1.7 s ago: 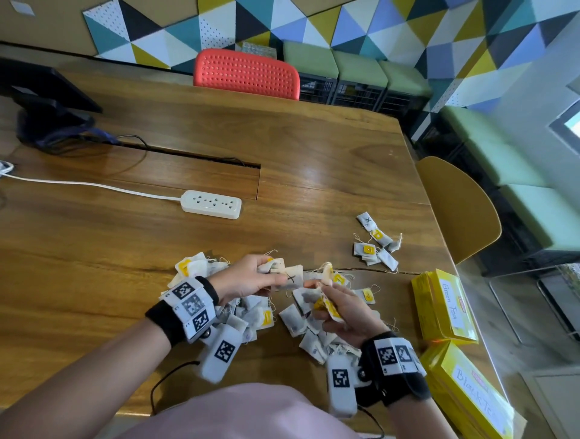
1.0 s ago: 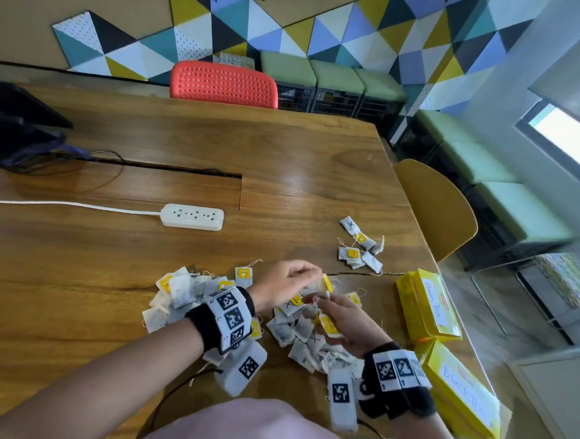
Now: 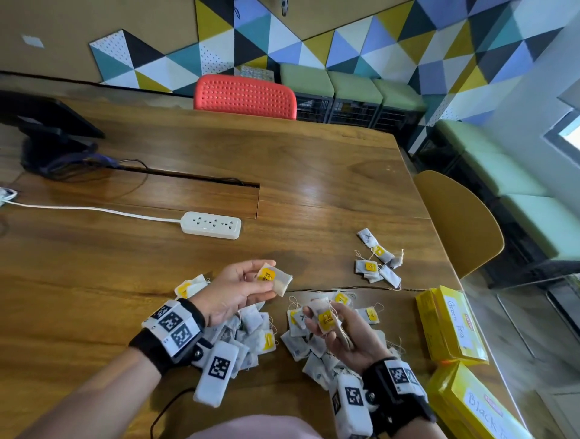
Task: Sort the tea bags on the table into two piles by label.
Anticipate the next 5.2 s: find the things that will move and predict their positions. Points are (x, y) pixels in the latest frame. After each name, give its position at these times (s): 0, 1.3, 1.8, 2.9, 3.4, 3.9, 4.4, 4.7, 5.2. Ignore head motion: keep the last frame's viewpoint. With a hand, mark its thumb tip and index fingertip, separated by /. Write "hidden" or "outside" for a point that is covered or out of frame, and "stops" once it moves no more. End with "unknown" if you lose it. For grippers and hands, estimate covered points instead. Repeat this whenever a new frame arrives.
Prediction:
handful of yellow-tagged tea bags: (328, 320) (324, 319) (312, 327) (301, 316) (312, 305) (315, 314) (336, 311) (361, 319) (342, 317)
tea bag with yellow tag: (275, 279) (228, 281) hidden hidden hidden hidden hidden hidden hidden
tea bag with yellow tag: hidden hidden hidden (285, 300) (284, 304) (271, 300) (223, 303) stops
left hand: (272, 284)/(278, 265) (231, 249)/(274, 262) (256, 281)/(263, 274) (300, 316)/(298, 294) (276, 310)/(281, 306) (271, 305)/(271, 304) (216, 303)/(218, 285) (215, 306)/(217, 288) (215, 306)/(216, 289)
right hand: (326, 300)/(303, 309) (324, 302)/(299, 310) (316, 303)/(298, 306) (302, 302)/(283, 306) (314, 296)/(296, 293) (317, 300)/(298, 302) (330, 310)/(319, 299) (364, 286)/(323, 281) (330, 289)/(317, 300)

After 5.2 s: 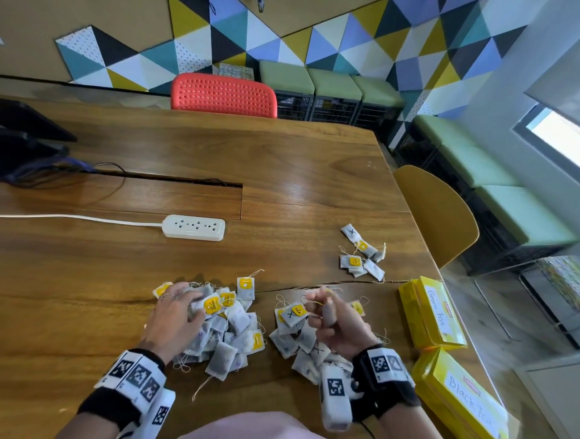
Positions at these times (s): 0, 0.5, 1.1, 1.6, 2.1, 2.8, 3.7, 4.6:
small bunch of yellow-tagged tea bags: (363, 260) (363, 260) (359, 252) (349, 251) (355, 245) (279, 291) (276, 289) (323, 304)
white tea bag: hidden hidden hidden hidden hidden hidden (259, 292) (234, 301)
left hand: (201, 310)/(202, 293) (200, 314)/(200, 298) (138, 308)/(138, 301) (135, 316)/(134, 306) (133, 307)/(131, 293) (284, 305)/(274, 280) (259, 284)/(262, 280) (227, 288)/(242, 288)
right hand: (315, 286)/(303, 298) (280, 349)/(274, 320) (332, 265)/(336, 251) (340, 264)/(353, 248) (355, 238)/(353, 243) (267, 285)/(255, 287) (266, 279)/(259, 283) (313, 295)/(306, 301)

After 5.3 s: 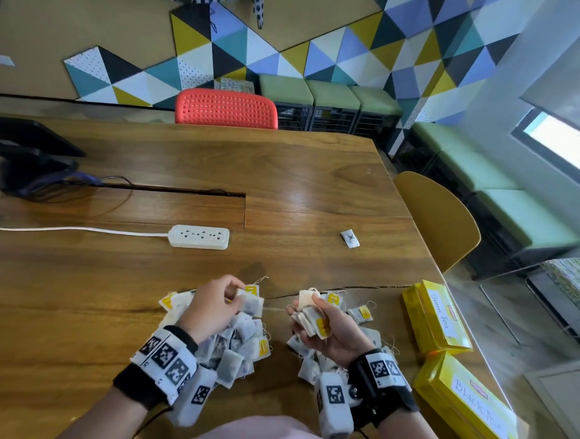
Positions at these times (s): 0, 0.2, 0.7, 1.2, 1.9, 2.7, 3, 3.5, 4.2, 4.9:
small bunch of yellow-tagged tea bags: (311, 316) (307, 317) (300, 314) (300, 316) (305, 319) (273, 321) (271, 320) (261, 309) hidden hidden
white tea bag: (250, 303) (238, 306) hidden hidden hidden hidden hidden hidden hidden hidden
white tea bag: hidden hidden hidden (296, 302) (231, 310) hidden hidden hidden hidden hidden
tea bag with yellow tag: hidden hidden hidden hidden (306, 303) (263, 290) (244, 286) hidden hidden hidden
left hand: (244, 294)/(247, 285) (255, 302)/(259, 285) (307, 321)/(314, 309) (289, 296)/(294, 293) (229, 298)/(237, 296) (256, 287)/(261, 287) (231, 278)/(243, 278) (261, 324)/(263, 311) (213, 324)/(215, 308) (219, 317)/(219, 299)
right hand: (313, 295)/(294, 305) (310, 294)/(287, 306) (299, 302)/(280, 306) (311, 289)/(278, 299) (315, 294)/(290, 304) (287, 295)/(265, 304) (279, 314)/(263, 301) (258, 303)/(253, 314) (344, 248)/(342, 234) (347, 280)/(344, 285)

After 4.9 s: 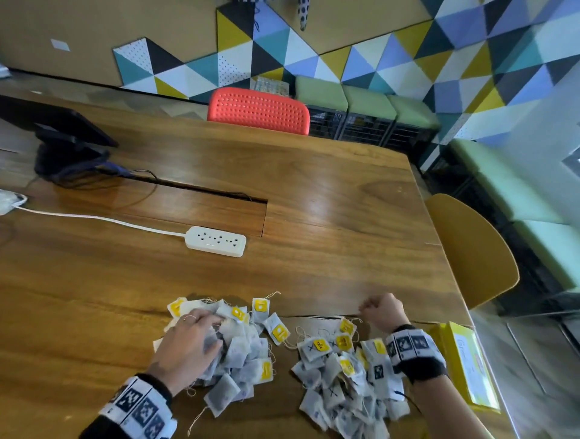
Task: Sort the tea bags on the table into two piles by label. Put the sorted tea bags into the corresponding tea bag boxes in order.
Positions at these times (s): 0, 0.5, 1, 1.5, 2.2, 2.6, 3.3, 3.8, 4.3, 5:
yellow Green Tea box: (467, 365) (467, 365) (467, 365) (467, 365) (452, 342) (326, 307) (304, 302) (303, 307) stops
tea bag with yellow tag: hidden hidden hidden hidden hidden hidden hidden hidden (242, 339) (253, 311)
left hand: (224, 334)/(227, 313) (282, 362)/(292, 323) (265, 344)/(262, 317) (254, 342)/(254, 306) (242, 340)/(246, 316) (235, 315)/(233, 306) (226, 372)/(230, 344) (228, 346)/(224, 353) (224, 323)/(227, 322) (217, 304)/(234, 305)
right hand: (364, 309)/(360, 314) (308, 385)/(303, 345) (330, 362)/(335, 331) (360, 345)/(373, 323) (436, 354)/(478, 344) (323, 322)/(341, 283) (288, 324)/(290, 293) (263, 340)/(263, 318) (244, 336)/(249, 332) (267, 308)/(261, 305)

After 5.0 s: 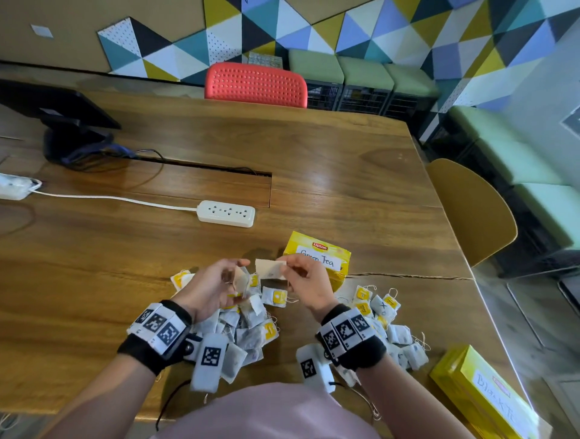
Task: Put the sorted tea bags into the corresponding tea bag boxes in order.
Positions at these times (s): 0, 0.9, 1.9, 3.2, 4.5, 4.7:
yellow Green Tea box: (318, 258) (318, 258) (318, 258) (318, 258) (304, 254) (300, 254)
tea bag with yellow tag: (240, 280) (251, 272) (234, 286) (242, 262) (311, 253) (299, 254)
tea bag with yellow tag: (270, 269) (275, 273) (236, 280) (241, 259) (312, 247) (298, 248)
left hand: (236, 265)/(251, 265) (274, 272)/(278, 268) (239, 260)/(251, 267) (254, 259)/(259, 255) (282, 240)/(276, 243) (279, 241)/(273, 248)
right hand: (282, 266)/(277, 262) (280, 269)/(281, 266) (281, 296)/(277, 284) (265, 260)/(272, 257) (316, 255)/(332, 264) (308, 254)/(316, 259)

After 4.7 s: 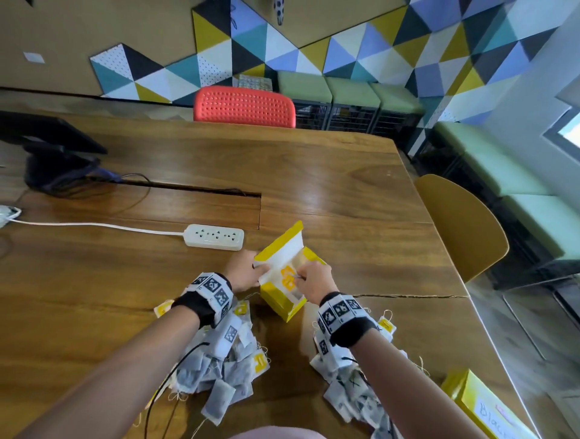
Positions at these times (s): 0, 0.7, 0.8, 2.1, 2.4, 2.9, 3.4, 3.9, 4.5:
yellow Green Tea box: (289, 281) (295, 277) (295, 277) (293, 268) (293, 268) (293, 268) (293, 268) (293, 268) (288, 276)
tea bag with yellow tag: hidden hidden hidden (240, 320) (242, 314) (243, 305) (250, 318) (255, 305) (301, 273)
tea bag with yellow tag: hidden hidden hidden (253, 312) (272, 309) (273, 304) (256, 314) (260, 298) (303, 270)
left hand: (268, 266)/(262, 273) (270, 267)/(257, 264) (271, 268)/(260, 268) (254, 332)/(256, 321) (240, 310)/(251, 303) (245, 306)/(247, 296) (252, 300)/(261, 297) (253, 309)/(263, 291) (276, 287)/(291, 273)
right hand: (298, 278)/(307, 284) (288, 285)/(289, 296) (291, 280)/(283, 285) (252, 318)/(255, 313) (271, 308)/(271, 293) (276, 306)/(279, 303) (255, 315)/(252, 302) (257, 304)/(262, 286) (307, 271)/(311, 264)

